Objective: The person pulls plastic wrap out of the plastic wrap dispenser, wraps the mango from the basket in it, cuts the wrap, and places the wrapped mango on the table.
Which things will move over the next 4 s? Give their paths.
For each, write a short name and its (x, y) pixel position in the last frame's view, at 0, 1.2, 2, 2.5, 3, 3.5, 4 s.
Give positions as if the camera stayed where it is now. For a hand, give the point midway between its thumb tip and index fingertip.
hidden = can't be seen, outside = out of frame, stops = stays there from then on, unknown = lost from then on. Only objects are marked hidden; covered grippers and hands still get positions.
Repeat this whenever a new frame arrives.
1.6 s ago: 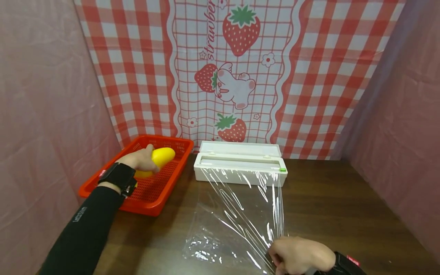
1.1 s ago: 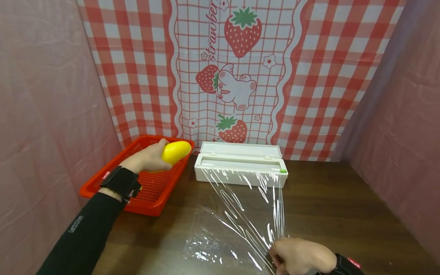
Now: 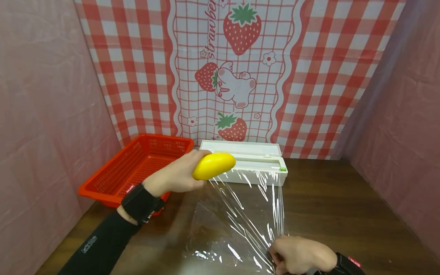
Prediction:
yellow mango: (214, 166) (246, 240) (251, 255) (252, 253) (250, 249) (245, 250) (244, 248)
clear plastic wrap sheet: (240, 220) (241, 212) (241, 215) (241, 214) stops
left hand: (213, 169) (243, 239) (249, 252) (251, 250) (250, 248) (247, 250) (241, 247)
right hand: (287, 266) (283, 270) (281, 269) (283, 260) (260, 249) (258, 252) (260, 249)

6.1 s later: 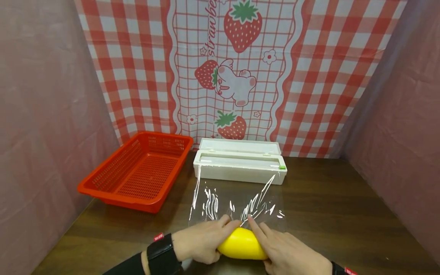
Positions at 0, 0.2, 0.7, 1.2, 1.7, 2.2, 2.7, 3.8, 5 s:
yellow mango: (242, 244) (242, 242) (243, 239) (244, 233) (244, 229) (244, 226) (244, 225) (240, 221) (241, 216)
clear plastic wrap sheet: (239, 206) (238, 205) (239, 204) (240, 200) (240, 198) (240, 196) stops
left hand: (234, 238) (234, 236) (235, 233) (234, 227) (232, 219) (232, 214) (233, 212) (234, 211) (238, 215)
right hand: (258, 238) (257, 238) (258, 238) (259, 230) (259, 222) (259, 217) (258, 216) (254, 230) (253, 218)

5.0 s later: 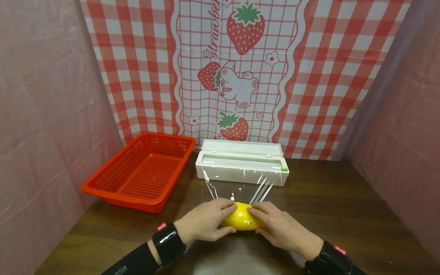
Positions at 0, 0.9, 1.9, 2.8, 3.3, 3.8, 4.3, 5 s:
yellow mango: (243, 217) (243, 213) (244, 204) (244, 197) (244, 194) (244, 192) stops
left hand: (239, 217) (238, 210) (238, 202) (236, 193) (235, 189) (235, 187) (236, 185) (234, 181)
right hand: (255, 220) (257, 214) (258, 205) (258, 195) (258, 190) (259, 187) stops

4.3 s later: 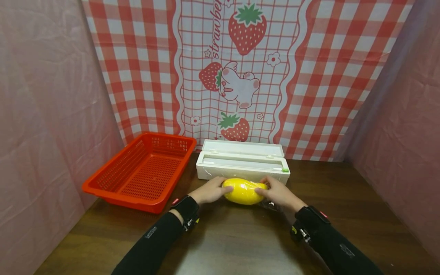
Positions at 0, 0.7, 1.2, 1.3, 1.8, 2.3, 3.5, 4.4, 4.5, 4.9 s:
left hand: (237, 186) (235, 182) (235, 182) (235, 182) (233, 181) (234, 180) (235, 180) (234, 178) (233, 177) (219, 164)
right hand: (261, 186) (261, 185) (261, 185) (261, 185) (262, 184) (267, 179) (285, 169) stops

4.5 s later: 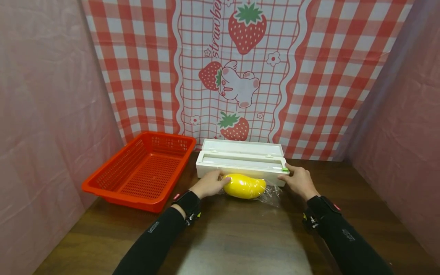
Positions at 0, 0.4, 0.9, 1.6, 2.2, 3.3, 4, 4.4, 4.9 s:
clear plastic wrap sheet: (247, 187) (216, 186) stops
left hand: (233, 177) (219, 163) (211, 163) (241, 158) (282, 168) (289, 171) (287, 170) (285, 169) (283, 168)

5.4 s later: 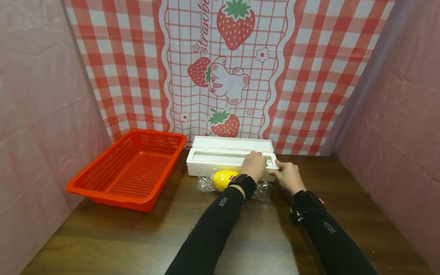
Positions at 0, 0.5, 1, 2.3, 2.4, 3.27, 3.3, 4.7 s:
left hand: (268, 164) (263, 164) (261, 165) (257, 165) (256, 165) (250, 164) (250, 164) (244, 164)

